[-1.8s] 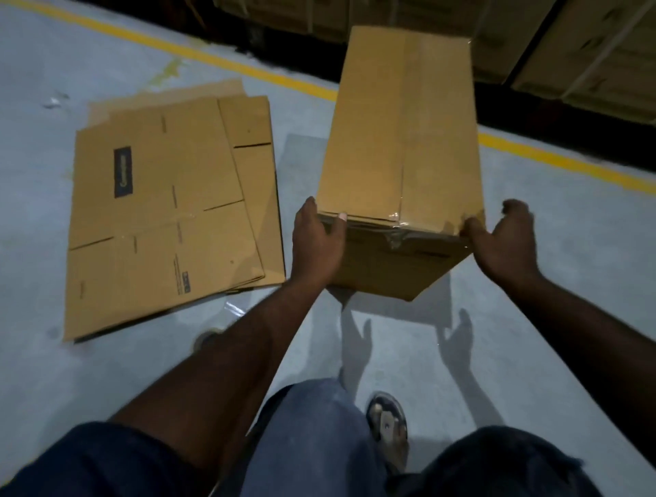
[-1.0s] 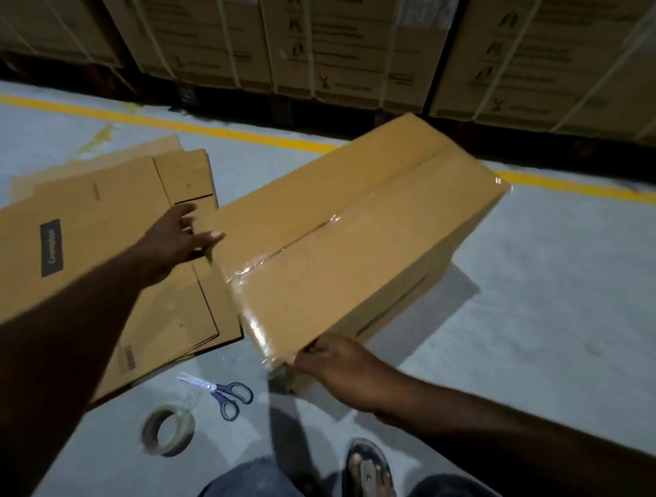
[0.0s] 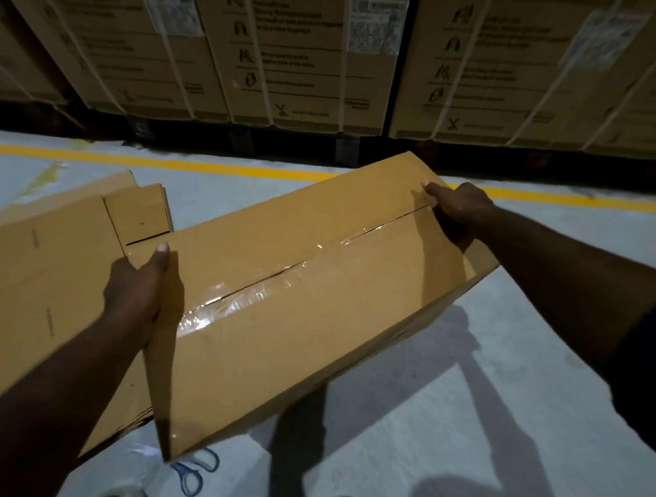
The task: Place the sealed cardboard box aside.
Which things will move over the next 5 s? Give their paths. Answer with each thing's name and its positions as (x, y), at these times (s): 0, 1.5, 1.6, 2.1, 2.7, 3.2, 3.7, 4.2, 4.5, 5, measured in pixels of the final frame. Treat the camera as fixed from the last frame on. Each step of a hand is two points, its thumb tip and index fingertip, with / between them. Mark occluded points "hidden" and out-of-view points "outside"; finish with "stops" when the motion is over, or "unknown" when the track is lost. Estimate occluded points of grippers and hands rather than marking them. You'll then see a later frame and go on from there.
brown cardboard box with taped seam: (313, 297) (333, 273) (334, 263) (324, 315) (325, 330) (324, 328) (321, 324) (322, 328) (323, 335) (324, 336)
left hand: (159, 241)/(131, 258) (204, 265)/(191, 277) (190, 261)/(192, 272) (133, 367)/(153, 357) (180, 307)/(187, 328) (216, 306)/(217, 330) (265, 350)/(243, 320) (266, 351)/(243, 320) (267, 357)/(256, 327) (263, 347)/(253, 318)
right hand: (424, 178)/(455, 195) (464, 247)/(457, 269) (482, 242)/(455, 261) (481, 339)/(463, 342) (429, 332)/(422, 340) (426, 394)/(423, 347) (404, 357)/(421, 312) (325, 268)/(341, 231) (324, 344)/(331, 306) (328, 347)/(333, 313)

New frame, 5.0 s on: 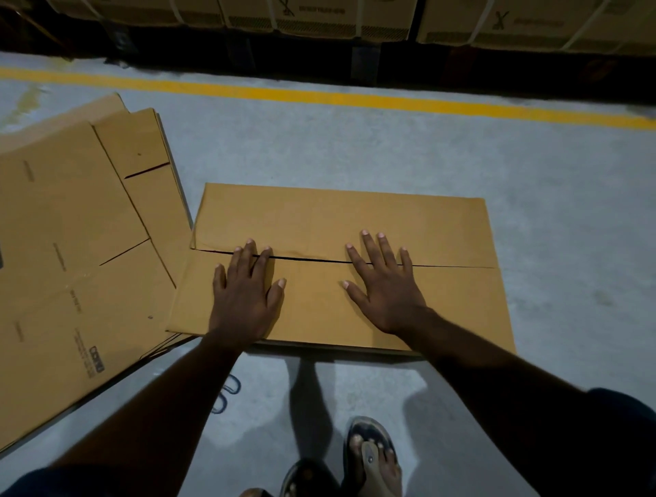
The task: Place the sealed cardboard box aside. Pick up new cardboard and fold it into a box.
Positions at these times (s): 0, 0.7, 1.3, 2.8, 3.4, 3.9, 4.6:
brown cardboard box with taped seam: (343, 268) (341, 264) (491, 291) outside outside outside hidden
left hand: (278, 280)/(266, 249) (232, 260)/(207, 232) (392, 252)/(379, 205) outside outside outside (188, 286)/(170, 255)
right hand: (348, 280)/(353, 244) (459, 268)/(479, 241) outside outside outside outside (307, 222)/(335, 198)

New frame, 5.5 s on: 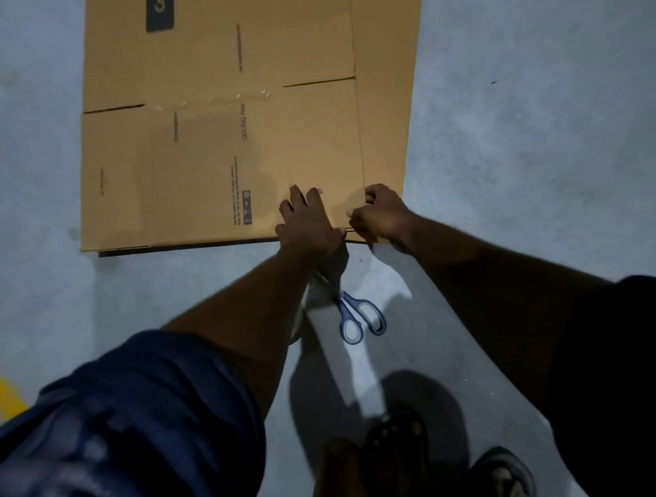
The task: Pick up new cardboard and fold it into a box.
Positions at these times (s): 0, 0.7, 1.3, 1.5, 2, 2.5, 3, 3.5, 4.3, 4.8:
brown Crompton cardboard carton: (220, 118) (217, 85) outside hidden hidden hidden hidden hidden hidden hidden
left hand: (344, 232)/(313, 191) (338, 232)/(316, 169) (433, 132)/(407, 62) (623, 65)/outside unknown
right hand: (351, 210)/(364, 193) (342, 184)/(333, 190) (460, 88)/(453, 93) outside/(644, 15) unknown

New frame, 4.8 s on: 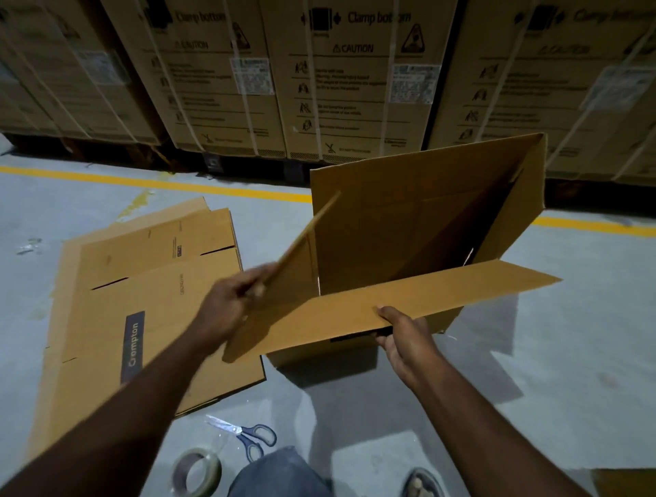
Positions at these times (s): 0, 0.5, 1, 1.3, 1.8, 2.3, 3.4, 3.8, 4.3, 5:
brown Crompton cardboard carton: (395, 256) (399, 255) (424, 302) (409, 287) (410, 290) (402, 294) (406, 287) (404, 286) (399, 288) (408, 301)
left hand: (260, 297)/(276, 270) (267, 258)/(262, 251) (296, 258)/(293, 251) (294, 277)/(291, 264) (316, 284)/(305, 270) (334, 336)/(323, 278) (345, 236)/(327, 248) (351, 292)/(337, 256) (346, 298)/(336, 269) (346, 296)/(331, 265)
right hand: (373, 310)/(389, 305) (360, 312)/(376, 309) (351, 354)/(362, 359) (448, 358)/(449, 367) (532, 318)/(536, 292) (490, 352)/(494, 328) (492, 317)/(502, 281) (483, 302)/(502, 286) (465, 297)/(475, 269) (363, 256)/(390, 206)

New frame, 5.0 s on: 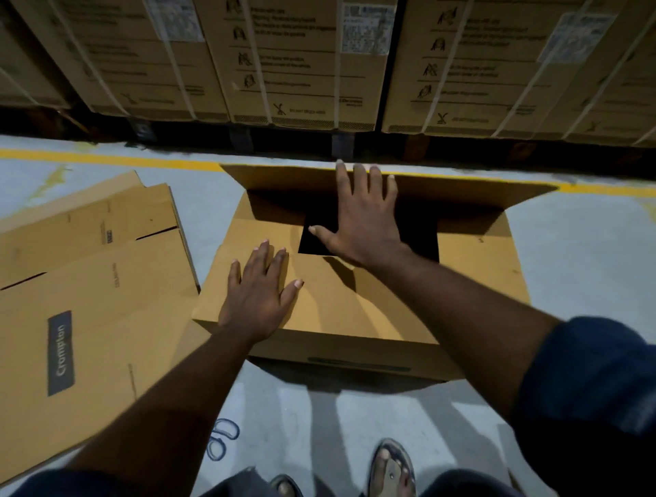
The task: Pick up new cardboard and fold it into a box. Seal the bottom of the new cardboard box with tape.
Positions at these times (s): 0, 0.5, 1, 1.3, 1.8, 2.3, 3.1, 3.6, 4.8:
brown Crompton cardboard carton: (369, 277) (380, 275) (365, 273) (329, 282) (311, 297) (355, 267) (358, 282) stops
roll of clear packing tape: (150, 478) (150, 478) (150, 478) (150, 478) (133, 480) (146, 399) (404, 255) (460, 254) (460, 257)
left hand: (297, 280)/(278, 245) (285, 275)/(277, 245) (202, 296)/(198, 276) (142, 427)/(129, 412) (175, 459)/(156, 450) (138, 381)/(144, 380) (441, 255)/(438, 247) (490, 254)/(485, 246) (498, 263)/(469, 247)
right hand: (313, 233)/(341, 172) (288, 272)/(294, 241) (217, 272)/(240, 240) (202, 271)/(236, 236) (204, 265)/(237, 228) (217, 261)/(236, 235) (454, 246)/(435, 248) (503, 252)/(496, 254) (546, 270)/(550, 280)

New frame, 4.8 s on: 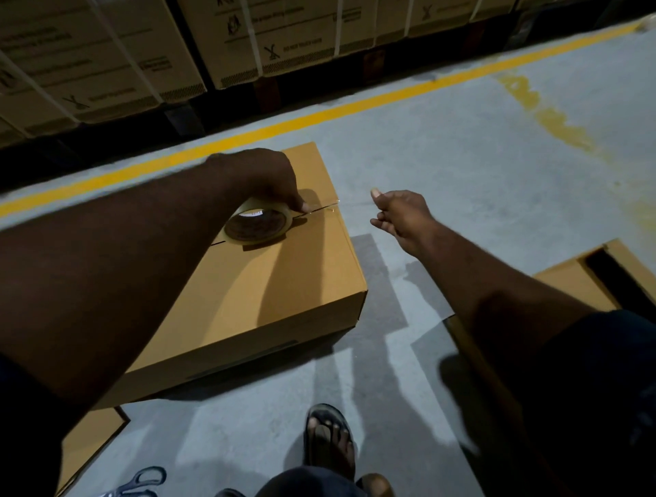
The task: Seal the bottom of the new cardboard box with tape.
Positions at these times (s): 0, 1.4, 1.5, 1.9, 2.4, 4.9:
brown Crompton cardboard carton: (226, 277) (195, 285) (184, 288) (178, 285) (177, 285) (219, 268)
roll of clear packing tape: (256, 221) (236, 227) (192, 236) (128, 264) (157, 265) hidden
left hand: (311, 208)/(286, 200) (284, 205)/(273, 200) (259, 220)/(245, 213) (202, 244)/(171, 235) (211, 244)/(186, 233) unknown
right hand: (373, 193)/(379, 202) (286, 217)/(310, 187) (280, 219)/(307, 188) (259, 235)/(289, 195) (197, 279)/(230, 224) (39, 347)/(65, 283)

